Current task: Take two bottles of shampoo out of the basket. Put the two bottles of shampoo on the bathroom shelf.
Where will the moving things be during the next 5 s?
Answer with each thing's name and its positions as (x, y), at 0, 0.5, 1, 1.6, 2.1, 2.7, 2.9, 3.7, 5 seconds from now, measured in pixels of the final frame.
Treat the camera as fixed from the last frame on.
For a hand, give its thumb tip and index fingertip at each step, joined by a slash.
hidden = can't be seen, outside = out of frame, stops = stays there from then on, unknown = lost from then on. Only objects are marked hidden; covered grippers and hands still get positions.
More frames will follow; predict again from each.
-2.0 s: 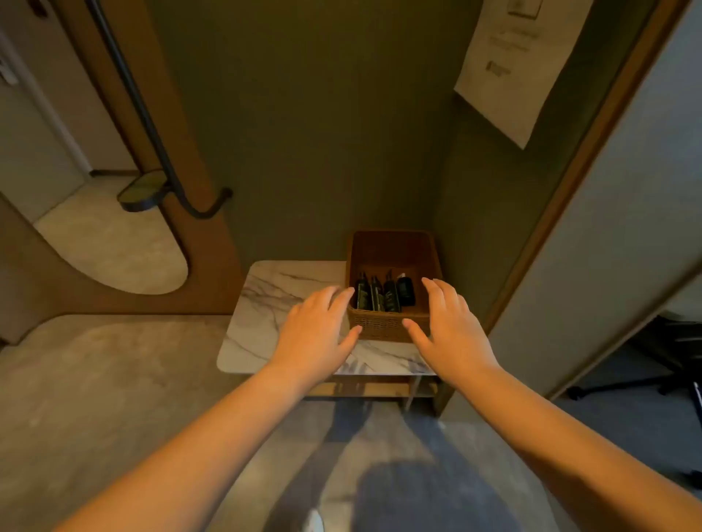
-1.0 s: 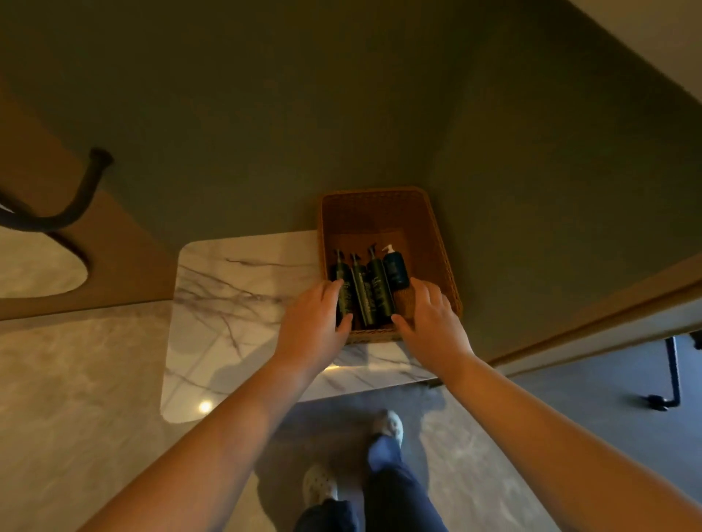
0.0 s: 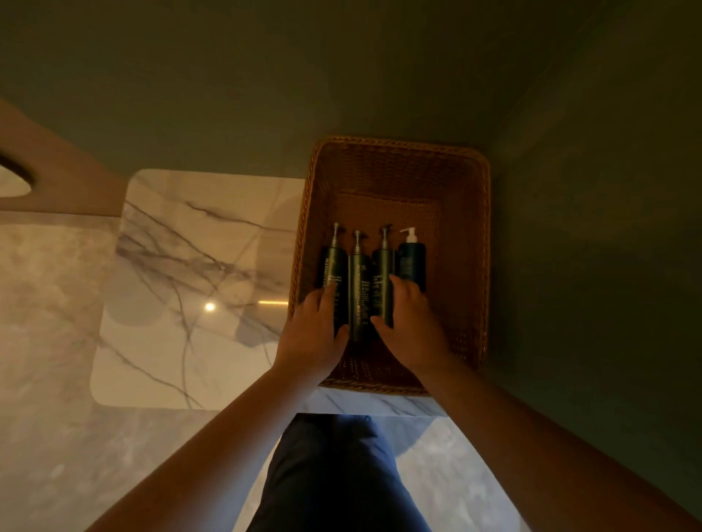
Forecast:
green shampoo pump bottle: (335, 280) (335, 280) (335, 280) (339, 278) (339, 281) (354, 274) (334, 269) outside hidden
green shampoo pump bottle: (360, 290) (360, 290) (360, 290) (365, 288) (364, 290) (402, 281) (412, 272) outside hidden
left hand: (346, 318)/(332, 276) (347, 308)/(334, 273) (345, 307)/(329, 274) (353, 306)/(330, 265) (352, 310)/(330, 269) (366, 323)/(329, 248) (361, 328)/(326, 230) outside unknown
right hand: (372, 312)/(391, 271) (357, 309)/(369, 278) (350, 303)/(367, 276) (355, 301)/(376, 272) (351, 298)/(372, 275) (381, 291)/(410, 249) (389, 288)/(432, 229) outside unknown

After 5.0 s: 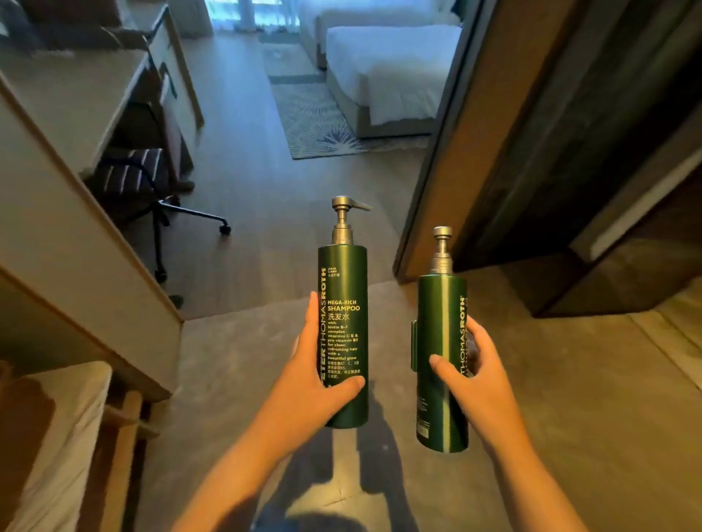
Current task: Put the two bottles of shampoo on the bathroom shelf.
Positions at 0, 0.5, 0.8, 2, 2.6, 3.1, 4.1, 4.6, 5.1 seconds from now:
green shampoo pump bottle: (343, 322) (584, 283) (642, 227) outside outside outside outside outside outside
green shampoo pump bottle: (442, 350) (682, 358) outside outside outside outside outside outside outside
left hand: (367, 374)/(314, 285) (565, 337)/(551, 250) (617, 281)/(619, 212) outside outside outside outside outside outside
right hand: (423, 357)/(460, 312) (644, 362)/(698, 339) outside outside outside outside outside outside outside

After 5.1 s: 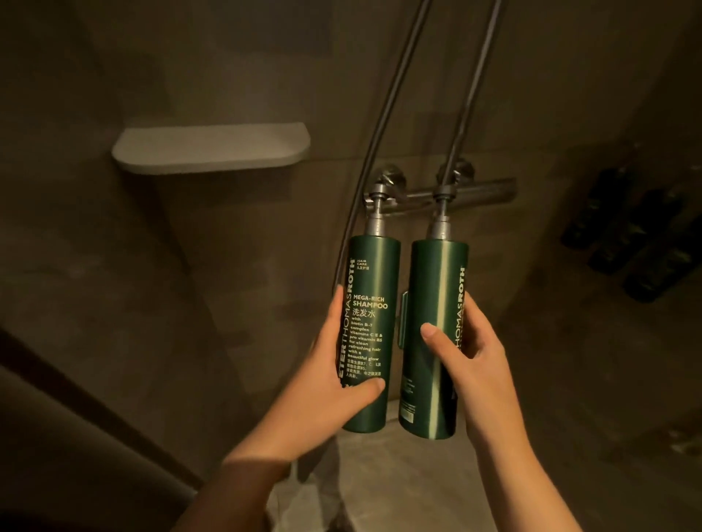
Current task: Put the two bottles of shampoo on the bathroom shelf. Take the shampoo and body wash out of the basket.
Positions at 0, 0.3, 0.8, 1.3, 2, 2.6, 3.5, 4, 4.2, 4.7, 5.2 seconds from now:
green shampoo pump bottle: (370, 320) (305, 237) (197, 94) (165, 27) (154, 46) (145, 45) (116, 23) (116, 23) (116, 23) hidden hidden
green shampoo pump bottle: (434, 326) (386, 238) (299, 95) (268, 40) (239, 42) (226, 36) (181, 23) (181, 23) (181, 23) hidden hidden
left hand: (389, 380)/(341, 280) (333, 302)/(266, 199) (253, 168)/(129, 34) (225, 99)/outside (214, 114)/(116, 14) (202, 155)/(179, 97) (221, 150)/(181, 116) (223, 244)/(179, 203) (196, 290)/(150, 249) outside unknown
right hand: (422, 328)/(447, 278) (371, 245)/(399, 192) (275, 105)/(321, 31) (246, 61)/outside (221, 71)/outside (253, 129)/(245, 103) (243, 144)/(228, 128) (238, 217)/(218, 182) (187, 268)/(159, 230) outside unknown

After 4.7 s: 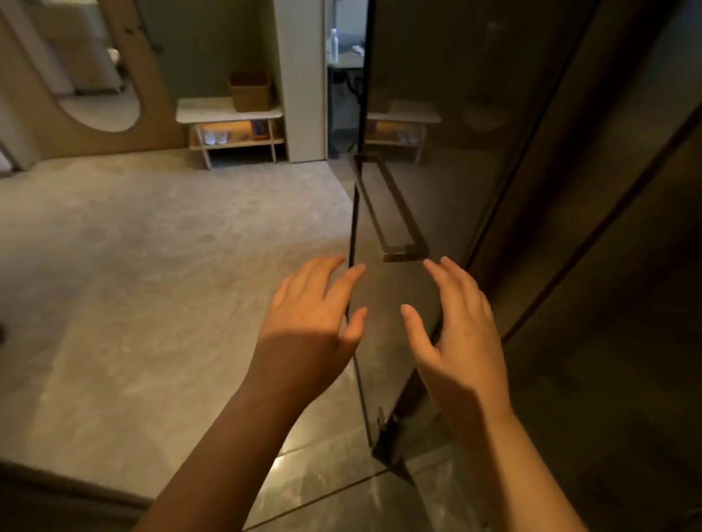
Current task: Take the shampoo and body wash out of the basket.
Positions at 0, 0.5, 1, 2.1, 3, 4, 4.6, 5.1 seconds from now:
left hand: (358, 310)/(352, 271) (205, 295)/(190, 262) (217, 189)/(202, 168) (179, 107)/(174, 96) (212, 68)/(209, 61) (214, 45)/(213, 39) (231, 32)/(229, 28) (230, 34)/(229, 31)
right hand: (407, 304)/(424, 257) (254, 287)/(270, 245) (252, 178)/(259, 158) (203, 106)/(207, 95) (234, 65)/(239, 60) (231, 45)/(235, 40) (247, 31)/(249, 26) (245, 35)/(247, 31)

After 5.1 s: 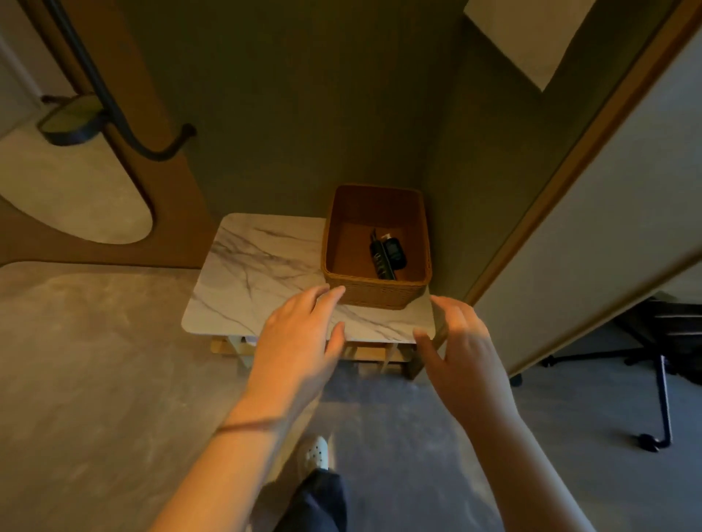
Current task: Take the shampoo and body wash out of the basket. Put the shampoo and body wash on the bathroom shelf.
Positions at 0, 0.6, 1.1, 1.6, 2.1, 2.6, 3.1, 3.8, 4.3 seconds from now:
green shampoo pump bottle: (381, 258) (381, 258) (381, 258) (381, 258) (381, 258) (382, 253) (371, 256) (359, 197) (339, 147)
blue body wash bottle with white pump: (394, 252) (394, 252) (394, 252) (394, 252) (394, 252) (394, 248) (391, 250) (391, 196) (382, 156)
left hand: (341, 322)/(340, 284) (351, 208)/(351, 190) (374, 200)/(367, 184) (378, 229)/(371, 217) (387, 255)/(379, 243) (391, 261)/(377, 240) (379, 261)/(363, 244) (367, 206)/(350, 181) (346, 161)/(335, 120)
right hand: (416, 331)/(431, 294) (397, 211)/(411, 192) (405, 198)/(411, 182) (397, 225)/(402, 213) (392, 245)/(396, 235) (391, 250)/(398, 237) (386, 252)/(396, 239) (382, 198)/(396, 181) (369, 158)/(398, 136)

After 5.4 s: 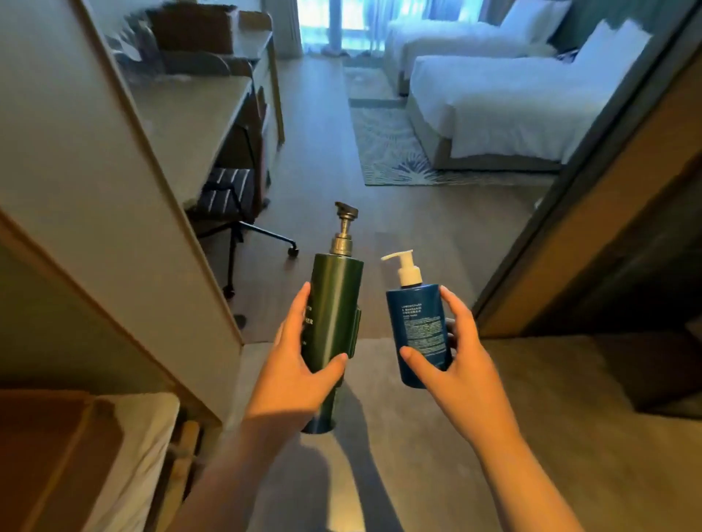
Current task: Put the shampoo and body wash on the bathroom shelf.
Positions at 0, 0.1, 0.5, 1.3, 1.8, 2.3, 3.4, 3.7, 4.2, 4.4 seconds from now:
green shampoo pump bottle: (331, 330) (406, 326) (610, 334) outside outside outside outside outside outside outside
blue body wash bottle with white pump: (419, 329) (501, 333) outside outside outside outside outside outside outside outside
left hand: (349, 355)/(309, 282) (420, 352)/(391, 276) (625, 365)/(632, 276) outside outside outside outside outside outside outside
right hand: (400, 351)/(439, 285) (479, 352)/(530, 291) outside outside outside outside outside outside outside outside

